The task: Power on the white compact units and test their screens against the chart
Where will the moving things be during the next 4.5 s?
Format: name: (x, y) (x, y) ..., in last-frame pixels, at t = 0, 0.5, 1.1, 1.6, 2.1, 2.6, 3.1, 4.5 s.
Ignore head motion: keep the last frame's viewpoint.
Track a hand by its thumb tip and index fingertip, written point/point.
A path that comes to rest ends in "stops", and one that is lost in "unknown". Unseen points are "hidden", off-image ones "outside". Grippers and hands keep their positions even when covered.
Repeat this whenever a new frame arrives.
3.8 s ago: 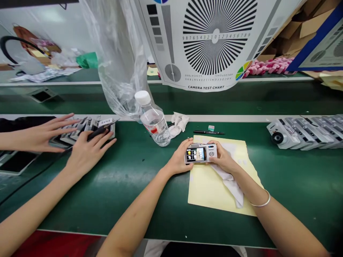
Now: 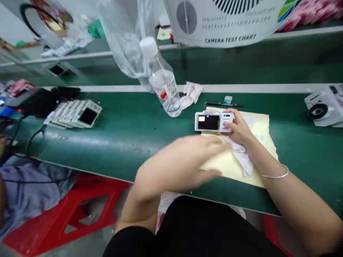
left hand: (220, 163)/(222, 141) (200, 129)/(199, 110) (199, 129)/(197, 112) (198, 130)/(197, 112) (200, 131)/(198, 113) stops

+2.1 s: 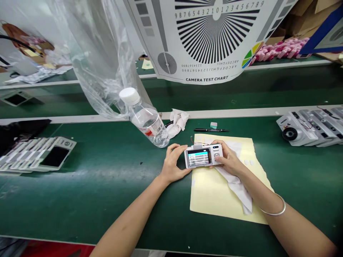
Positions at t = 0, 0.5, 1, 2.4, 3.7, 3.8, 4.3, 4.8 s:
white compact camera: (204, 156) (203, 156) (204, 158) (204, 158) (204, 158) (204, 158) (203, 158) (211, 220)
left hand: (192, 164)/(188, 147) (191, 163)/(188, 146) (193, 166)/(189, 150) (191, 165)/(189, 150) (191, 165)/(188, 150) (192, 166)/(189, 150) (190, 165)/(187, 149) (185, 224)/(172, 206)
right hand: (212, 158)/(212, 144) (213, 156)/(212, 144) (212, 156)/(211, 145) (215, 157)/(212, 145) (216, 155)/(210, 144) (216, 156)/(210, 144) (217, 159)/(210, 141) (233, 233)/(222, 179)

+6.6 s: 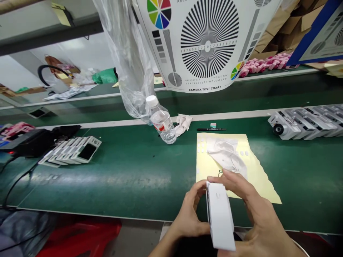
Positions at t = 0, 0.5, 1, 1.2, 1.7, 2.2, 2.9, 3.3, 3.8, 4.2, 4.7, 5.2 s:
white compact camera: (220, 216) (224, 210) (223, 206) (221, 205) (207, 191) (217, 181) (218, 185) (214, 185) (210, 185) (203, 185) (197, 184) (194, 178)
left hand: (222, 235)/(209, 183) outside/(208, 207) (199, 253)/(205, 194) (199, 245)/(195, 182) (239, 236)/(189, 155) (206, 207)/(197, 170) (210, 209)/(202, 173) (207, 206)/(202, 172) (202, 202)/(198, 174) (195, 203)/(194, 177) (188, 197)/(190, 178) (194, 192)/(180, 172)
right hand: outside/(222, 172) (252, 237)/(231, 174) (255, 238)/(234, 171) (255, 233)/(232, 170) (225, 210)/(212, 163) (236, 180)/(228, 158) (243, 184)/(226, 162) (237, 183)/(222, 165) (231, 182)/(216, 171) (223, 183)/(210, 171) (214, 179)/(207, 164) (215, 167)/(214, 174)

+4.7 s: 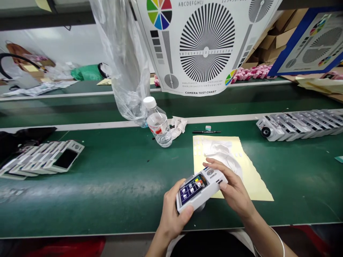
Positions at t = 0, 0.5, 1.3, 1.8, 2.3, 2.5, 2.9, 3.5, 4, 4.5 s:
white compact camera: (200, 189) (196, 183) (174, 174) (199, 172) (212, 183) (215, 181) (218, 182) (216, 193) (218, 197) (217, 196)
white cleaning cloth: (222, 155) (222, 155) (227, 159) (264, 157) (241, 179) (244, 179) (247, 174) (245, 153) stops
left hand: (192, 204)/(190, 182) (196, 197)/(182, 177) (165, 183)/(169, 173) (196, 181)/(193, 171) (219, 190)/(210, 173) (222, 190)/(213, 172) (222, 193)/(211, 171) (212, 225)/(202, 178) (203, 209)/(196, 183) (202, 206)/(197, 180)
right hand: (218, 183)/(209, 167) (216, 170)/(214, 177) (214, 176)/(213, 174) (265, 162)/(258, 163) (229, 171)/(230, 155) (232, 175)/(234, 151) (239, 176)/(231, 158) (244, 152)/(241, 139) (240, 191)/(225, 178) (227, 189)/(225, 179)

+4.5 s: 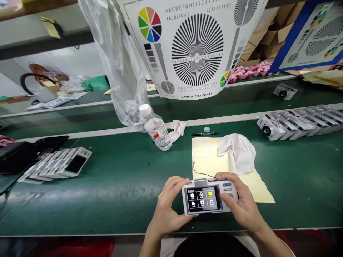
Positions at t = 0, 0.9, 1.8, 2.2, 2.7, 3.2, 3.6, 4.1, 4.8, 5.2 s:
white compact camera: (210, 198) (209, 200) (208, 208) (208, 206) (208, 204) (209, 204) (209, 205) (211, 210) (213, 215) (213, 212)
left hand: (197, 207)/(191, 183) (202, 222)/(189, 186) (205, 236)/(188, 191) (200, 228)/(188, 188) (200, 223)/(189, 187) (201, 225)/(188, 186) (204, 233)/(189, 189) (199, 224)/(190, 196) (205, 232)/(193, 204) (208, 234)/(193, 198)
right hand: (220, 191)/(217, 181) (227, 177)/(213, 181) (215, 207)/(215, 178) (216, 205)/(216, 181) (215, 202)/(216, 181) (224, 187)/(215, 180) (224, 187)/(214, 183) (219, 196)/(219, 185) stops

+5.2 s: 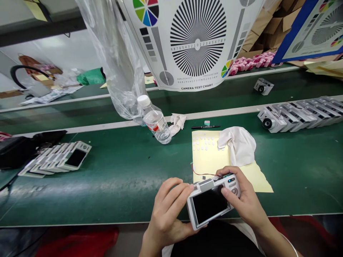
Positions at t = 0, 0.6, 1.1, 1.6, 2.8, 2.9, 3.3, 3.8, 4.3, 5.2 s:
white compact camera: (213, 201) (212, 198) (215, 202) (216, 206) (218, 203) (217, 205) (216, 202) (213, 204) (216, 198) (221, 207)
left hand: (208, 221)/(194, 188) (200, 225)/(189, 178) (202, 217)/(192, 188) (211, 240)/(192, 186) (202, 216)/(196, 197) (208, 225)/(194, 194) (206, 231)/(190, 187) (204, 228)/(188, 192) (198, 205)/(190, 180) (206, 220)/(193, 189)
right hand: (219, 186)/(219, 175) (239, 181)/(217, 176) (237, 191)/(225, 179) (261, 187)/(222, 181) (230, 187)/(227, 173) (237, 188)/(226, 172) (245, 180)/(219, 176) (242, 175)/(216, 184) (244, 205)/(223, 180) (272, 235)/(230, 185)

